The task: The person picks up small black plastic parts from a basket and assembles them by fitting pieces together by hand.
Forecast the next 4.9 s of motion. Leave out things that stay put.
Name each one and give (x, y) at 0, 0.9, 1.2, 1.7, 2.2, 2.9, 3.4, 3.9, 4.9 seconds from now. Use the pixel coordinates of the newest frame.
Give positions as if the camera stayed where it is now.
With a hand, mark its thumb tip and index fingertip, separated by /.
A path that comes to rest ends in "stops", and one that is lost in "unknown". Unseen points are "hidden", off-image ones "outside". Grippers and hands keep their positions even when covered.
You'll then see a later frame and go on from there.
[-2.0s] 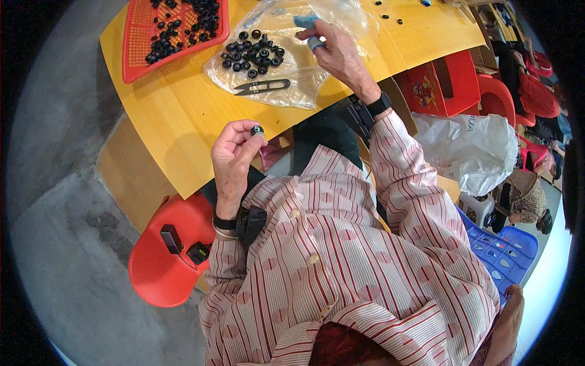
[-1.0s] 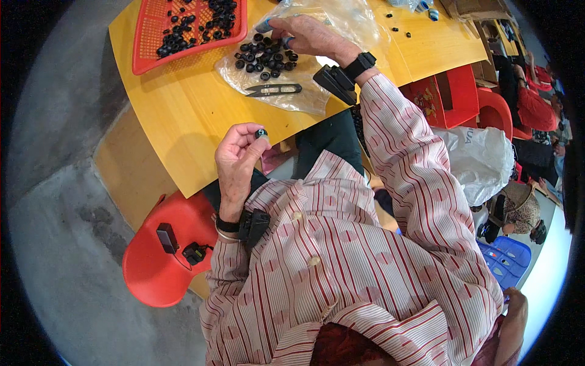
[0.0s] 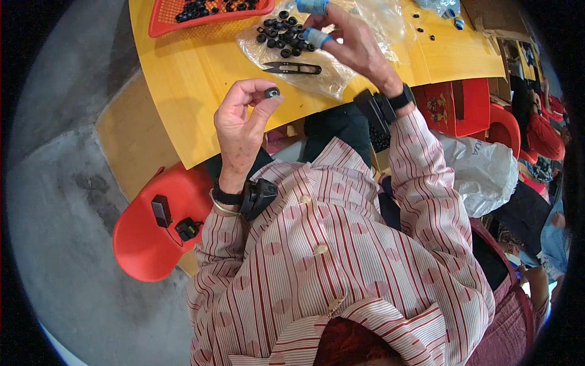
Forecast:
black plastic wheel: (272, 92) (256, 95) (260, 99) (268, 99) (278, 102) (283, 104) (285, 108) (285, 116) (281, 114)
small black plastic peg: hidden (271, 102) (275, 105) (284, 105) (293, 106) (295, 104) (295, 104) (294, 115) (291, 112)
left hand: (278, 100)/(272, 87) (264, 99)/(255, 88) (268, 104)/(256, 90) (276, 106)/(265, 92) (278, 110)/(277, 90) (281, 110)/(281, 94) (284, 113)/(283, 100) (283, 119)/(287, 107) (280, 121)/(283, 107)
right hand: (313, 32)/(305, 10) (287, 111)/(277, 82) (285, 111)/(281, 82) (288, 109)/(285, 85) (305, 110)/(301, 75) (308, 107)/(304, 76) (311, 109)/(306, 80) (309, 121)/(301, 89) (303, 117)/(298, 92)

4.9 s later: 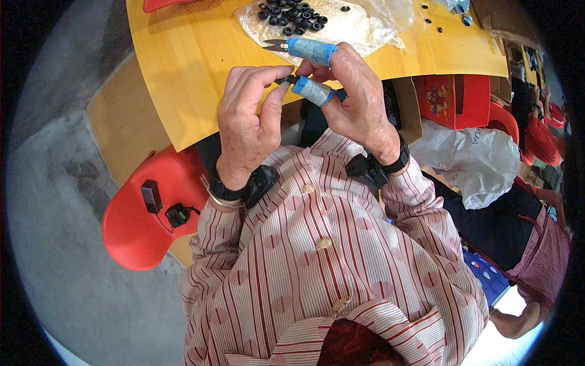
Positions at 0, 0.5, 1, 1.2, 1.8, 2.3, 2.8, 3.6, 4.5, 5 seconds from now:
black plastic wheel: (282, 81) (283, 80) (290, 89) (292, 90) (293, 94) (297, 95) (295, 99) (293, 101) (298, 106) (298, 97)
small black plastic peg: (292, 80) (293, 79) (300, 89) (303, 89) (303, 93) (304, 97) (305, 100) (302, 101) (305, 105) (302, 97)
left hand: (281, 89)/(285, 73) (281, 87)/(285, 73) (283, 92)/(283, 82) (287, 94)/(288, 84) (290, 98)/(297, 85) (291, 99)/(299, 85) (288, 101)/(285, 86) (289, 102)/(286, 96) (294, 108)/(289, 100) (290, 101)/(291, 91)
right hand: (305, 86)/(301, 58) (306, 83)/(299, 58) (307, 94)/(298, 60) (310, 95)/(300, 63) (312, 95)/(309, 65) (313, 103)/(315, 87) (316, 108)/(315, 92) (314, 103)/(312, 89) (310, 105)/(301, 97) (305, 102)/(301, 93)

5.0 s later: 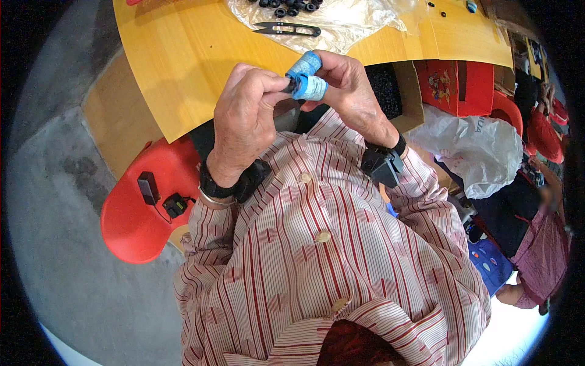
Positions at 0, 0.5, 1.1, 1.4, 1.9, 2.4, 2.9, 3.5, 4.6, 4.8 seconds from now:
black plastic wheel: (288, 87) (294, 80) (288, 79) (285, 79) (288, 84) (291, 88) (293, 93) (289, 101) stops
left hand: (281, 91)/(281, 81) (287, 93)/(293, 75) (281, 89)/(280, 68) (279, 89)/(278, 69) (285, 99)/(292, 80) (287, 91)/(293, 82) (287, 96)/(262, 53) (281, 101)/(276, 60) (282, 96)/(289, 96) (283, 102)/(289, 94)
right hand: (297, 90)/(292, 81) (298, 82)/(296, 77) (291, 80)/(296, 72) (300, 83)/(298, 64) (296, 97)/(289, 74) (290, 108)/(283, 78) (288, 112)/(284, 88) (291, 115)/(290, 98) (292, 111)/(295, 91) (292, 114)/(292, 94)

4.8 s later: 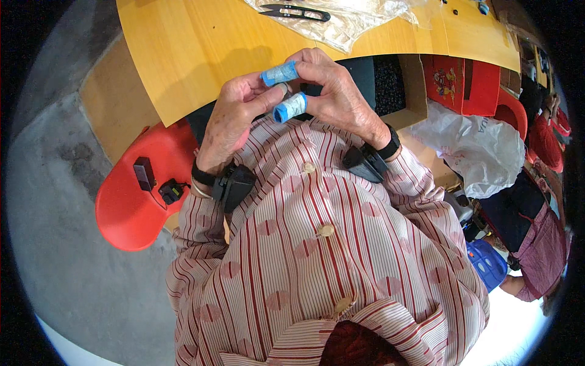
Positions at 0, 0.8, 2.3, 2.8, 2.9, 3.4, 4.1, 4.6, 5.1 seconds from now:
black plastic wheel: (285, 89) hidden (277, 69) (285, 81) (286, 84) (290, 95) (289, 79) (298, 64) hidden
small black plastic peg: hidden hidden (278, 77) (288, 90) (289, 94) hidden hidden hidden hidden
left hand: (281, 89)/(288, 81) (277, 93)/(283, 83) (277, 95)/(282, 49) (308, 129)/(284, 47) (311, 136)/(288, 49) (313, 144)/(293, 56) (279, 69)/(287, 46) (291, 56)/(303, 49) (384, 62)/(376, 56)
right hand: (291, 102)/(291, 81) (293, 98)/(283, 84) (278, 92)/(297, 69) (275, 104)/(298, 78) (275, 110)/(312, 82) (276, 116)/(314, 90) (301, 93)/(305, 70) (328, 80)/(329, 61) (321, 114)/(312, 102)

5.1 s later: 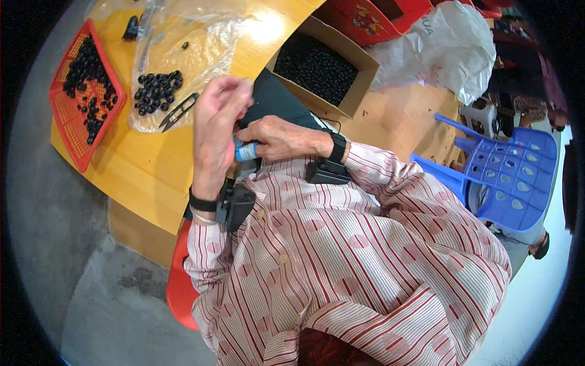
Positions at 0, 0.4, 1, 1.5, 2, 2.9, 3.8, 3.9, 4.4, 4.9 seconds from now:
black plastic wheel: hidden hidden hidden (171, 105) (182, 127) (192, 133) (183, 133) (176, 141) (171, 159) (182, 159)
left hand: (243, 85)/(243, 80) (198, 105)/(203, 100) (167, 128)/(164, 125) (177, 105)/(167, 102) (186, 124)/(181, 124) (200, 129)/(189, 131) (188, 136)/(180, 132) (178, 145)/(172, 136) (167, 167)/(169, 149) (183, 163)/(177, 154)
right hand: (254, 150)/(242, 147) (245, 158)/(243, 152) (231, 125)/(217, 120) (231, 109)/(221, 102) (218, 45)/(209, 37) (198, 39)/(193, 31) (189, 62)/(180, 52) (185, 72)/(177, 61) (194, 144)/(174, 134) (196, 154)/(173, 143)

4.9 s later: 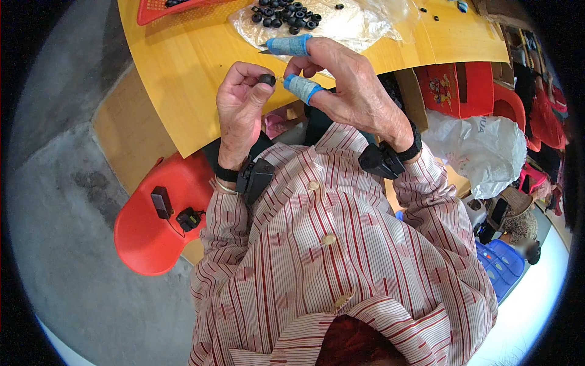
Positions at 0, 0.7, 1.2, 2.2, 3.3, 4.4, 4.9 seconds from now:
black plastic wheel: (267, 81) (276, 80) (280, 80) (275, 77) (264, 74) stops
left hand: (268, 85)/(262, 72) (266, 79)/(276, 74) (266, 79)/(280, 72) (277, 82)/(274, 72) (267, 78)/(260, 71) stops
right hand: (300, 86)/(289, 57) (313, 80)/(305, 55) (307, 99)/(296, 77) (315, 72)/(302, 46) (326, 32)/(319, 17) (320, 23)/(312, 3) (320, 25)/(314, 5)

